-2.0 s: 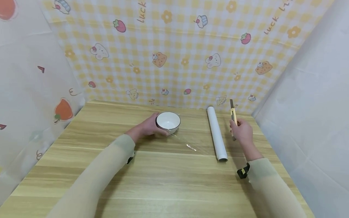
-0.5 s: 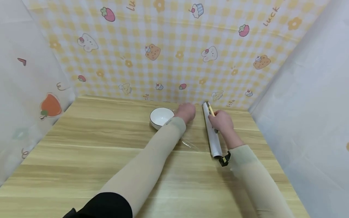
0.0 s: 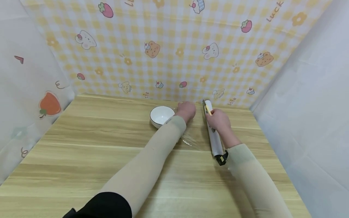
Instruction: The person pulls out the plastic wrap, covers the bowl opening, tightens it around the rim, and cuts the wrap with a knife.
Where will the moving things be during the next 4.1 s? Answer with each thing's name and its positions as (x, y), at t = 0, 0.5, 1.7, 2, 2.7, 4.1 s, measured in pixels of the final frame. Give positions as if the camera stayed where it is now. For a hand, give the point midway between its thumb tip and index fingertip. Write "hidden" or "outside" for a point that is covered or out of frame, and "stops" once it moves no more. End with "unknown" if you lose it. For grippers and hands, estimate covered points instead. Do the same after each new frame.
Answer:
yellow utility knife: (209, 112) (207, 113) (200, 116) (198, 115) (198, 115) (200, 120)
right hand: (207, 116) (205, 117) (201, 124) (201, 122) (201, 123) (203, 127)

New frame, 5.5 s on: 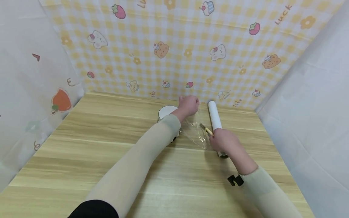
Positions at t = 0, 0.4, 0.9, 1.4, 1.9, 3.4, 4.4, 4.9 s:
yellow utility knife: (209, 133) (214, 139) (218, 150) (222, 157) (223, 160) (219, 132) (218, 123) (224, 109)
left hand: (195, 105) (195, 103) (195, 101) (195, 101) (192, 100) (177, 95) (164, 122) (164, 123)
right hand: (213, 141) (218, 148) (224, 158) (228, 166) (229, 170) (219, 138) (217, 130) (221, 113)

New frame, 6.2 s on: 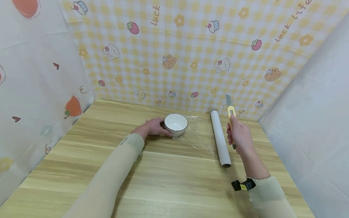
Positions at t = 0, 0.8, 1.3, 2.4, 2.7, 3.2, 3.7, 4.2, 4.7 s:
yellow utility knife: (232, 117) (232, 120) (231, 118) (241, 125) (243, 132) (243, 136) stops
clear plastic wrap sheet: (194, 133) (194, 133) (194, 133) (194, 133) (194, 133) (194, 133) (194, 133) (190, 135) (187, 132)
right hand: (228, 123) (228, 124) (229, 123) (242, 126) (242, 135) (244, 140) (207, 110) (185, 115) (178, 129)

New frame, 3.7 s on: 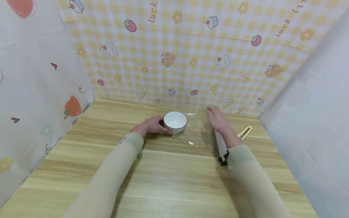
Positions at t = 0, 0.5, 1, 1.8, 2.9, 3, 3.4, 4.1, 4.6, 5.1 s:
clear plastic wrap sheet: (193, 131) (190, 133) (186, 130) (187, 132) (184, 129) (183, 129) (183, 128) (181, 127) (179, 126) (178, 125)
right hand: (207, 108) (185, 113) (178, 128) (183, 129) (184, 134) (185, 132) (184, 130) (183, 130) (180, 132) (179, 131)

